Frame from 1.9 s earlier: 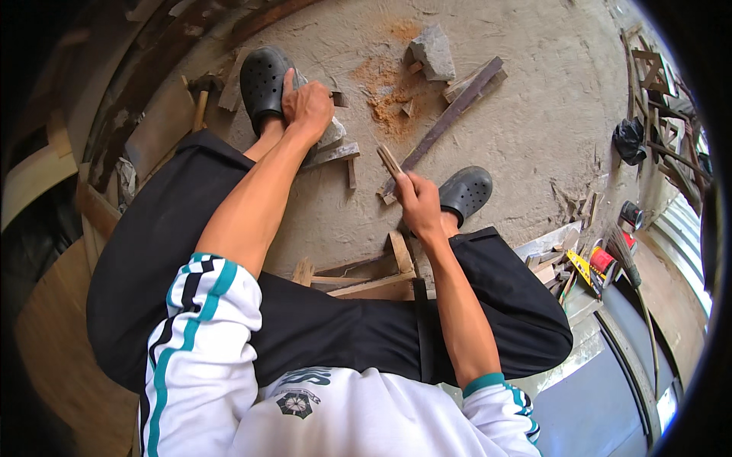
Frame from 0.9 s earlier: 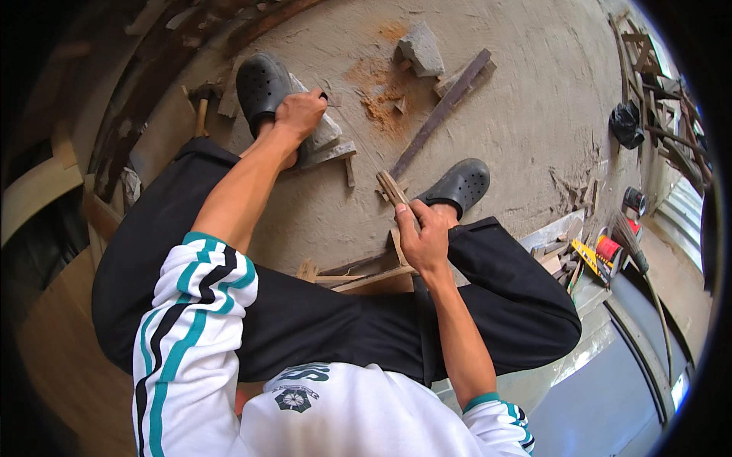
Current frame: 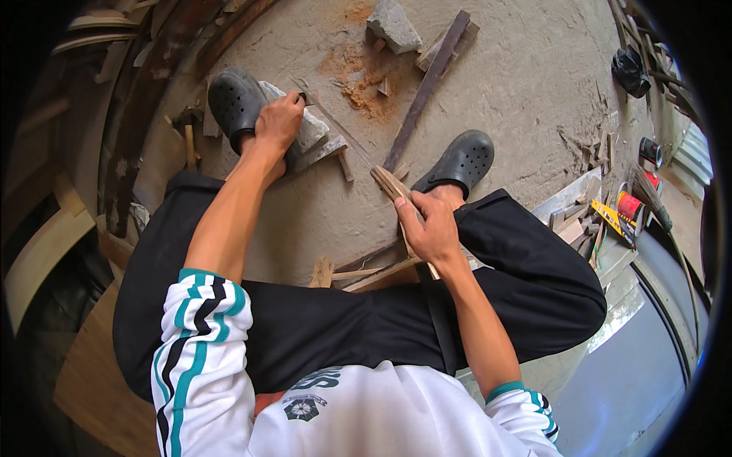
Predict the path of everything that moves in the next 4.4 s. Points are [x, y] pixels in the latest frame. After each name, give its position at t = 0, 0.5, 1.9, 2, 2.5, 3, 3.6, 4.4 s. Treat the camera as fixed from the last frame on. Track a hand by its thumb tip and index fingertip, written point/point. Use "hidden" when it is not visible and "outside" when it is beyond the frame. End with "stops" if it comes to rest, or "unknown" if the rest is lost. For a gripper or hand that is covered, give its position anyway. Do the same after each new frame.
hand saw with wooden handle: [373, 168] [384, 153] [402, 147] [402, 146] [406, 144] [376, 156] [376, 160] [387, 154]
left hand: [297, 107]/[297, 107] [305, 105]/[303, 102] [311, 93]/[296, 82] [308, 89]/[291, 77] [304, 97]/[299, 93] [306, 103]/[303, 97] [304, 102]/[301, 96] [303, 100]/[295, 102]
right hand: [396, 194]/[407, 208] [415, 185]/[422, 202] [421, 183]/[427, 198] [420, 182]/[427, 197] [421, 180]/[428, 194] [395, 194]/[406, 203] [394, 199]/[404, 207] [401, 194]/[409, 204]

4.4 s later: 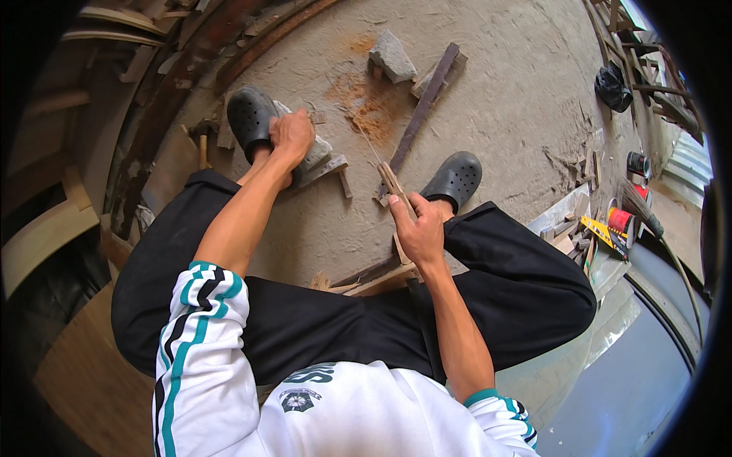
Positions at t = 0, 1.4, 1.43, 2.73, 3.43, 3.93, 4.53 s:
hand saw with wooden handle: [381, 165] [370, 172] [370, 172] [365, 168] [357, 154] [368, 171] [363, 166]
right hand: [393, 199]/[400, 210] [382, 206]/[389, 213] [382, 206]/[388, 214] [388, 194]/[404, 210] [377, 174]/[388, 191] [386, 191]/[397, 207] [383, 190]/[392, 205]

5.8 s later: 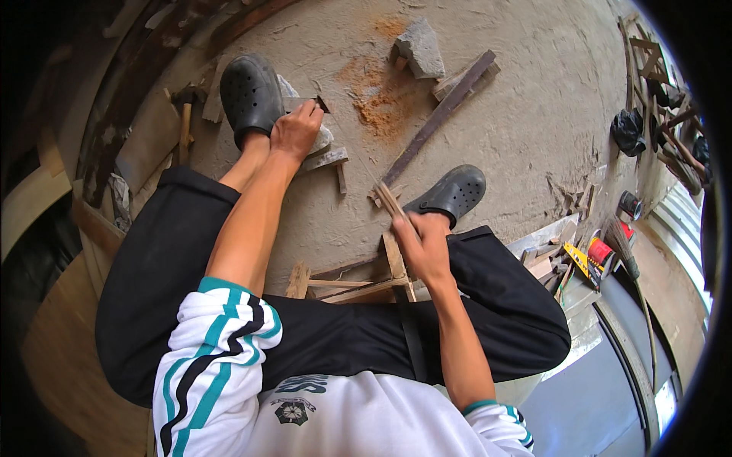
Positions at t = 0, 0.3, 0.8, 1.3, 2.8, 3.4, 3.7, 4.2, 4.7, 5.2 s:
hand saw with wooden handle: [376, 184] [372, 181] [367, 152] [378, 192] [363, 157] [362, 154] [364, 161] [370, 187] [364, 161] [361, 163]
right hand: [393, 222]/[399, 234] [389, 216]/[390, 226] [383, 180]/[388, 197] [390, 218]/[395, 231] [381, 189]/[382, 194] [378, 187]/[380, 193] [383, 197]/[381, 200] [386, 220]/[387, 231] [381, 197]/[378, 194] [375, 199]/[373, 196]

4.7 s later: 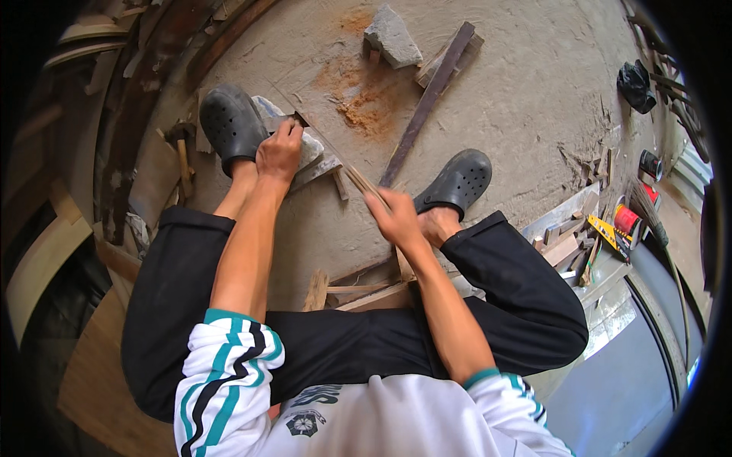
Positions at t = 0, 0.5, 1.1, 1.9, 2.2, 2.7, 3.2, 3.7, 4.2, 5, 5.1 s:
hand saw with wooden handle: [347, 168] [343, 171] [327, 145] [326, 141] [334, 142] [344, 158] [367, 194] [334, 150] [332, 156] [339, 164] [358, 191]
right hand: [370, 201]/[369, 198] [363, 204]/[363, 201] [349, 172]/[350, 172] [347, 175]/[351, 176] [356, 176]/[364, 186] [363, 188]/[368, 196] [382, 220]/[383, 222] [352, 177]/[356, 180] [350, 184]/[352, 186] [356, 192]/[361, 196] [373, 217]/[377, 219]

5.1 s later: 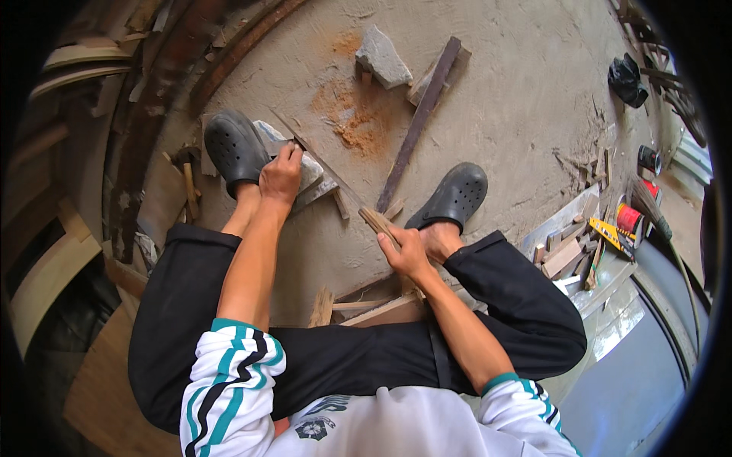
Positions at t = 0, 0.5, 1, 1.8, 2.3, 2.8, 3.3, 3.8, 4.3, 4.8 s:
hand saw with wooden handle: [360, 208] [363, 210] [339, 177] [353, 196] [376, 236] [346, 187] [345, 186] [338, 179] [367, 214] [349, 184]
right hand: [375, 233]/[379, 236] [381, 240]/[388, 246] [364, 211]/[371, 215] [372, 226]/[379, 229] [393, 270]/[395, 274] [368, 218]/[375, 219] [364, 216]/[370, 222] [356, 207]/[361, 216] [376, 232]/[393, 254] [354, 195]/[372, 219]

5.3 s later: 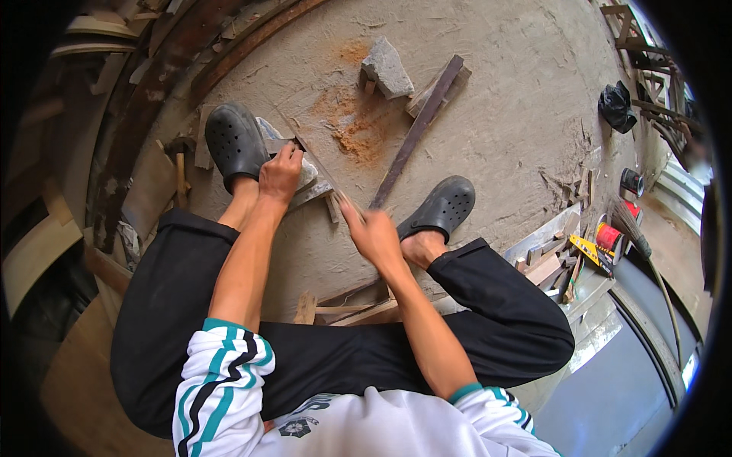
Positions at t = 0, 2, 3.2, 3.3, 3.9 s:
hand saw with wooden handle: [336, 191] [351, 218] [339, 190] [341, 201] [343, 201]
left hand: [293, 160]/[297, 151] [300, 149]/[297, 148] stops
right hand: [346, 205]/[360, 225] [362, 240]/[374, 266] [347, 203]/[362, 228] [354, 222]/[368, 246] [351, 209]/[363, 236]

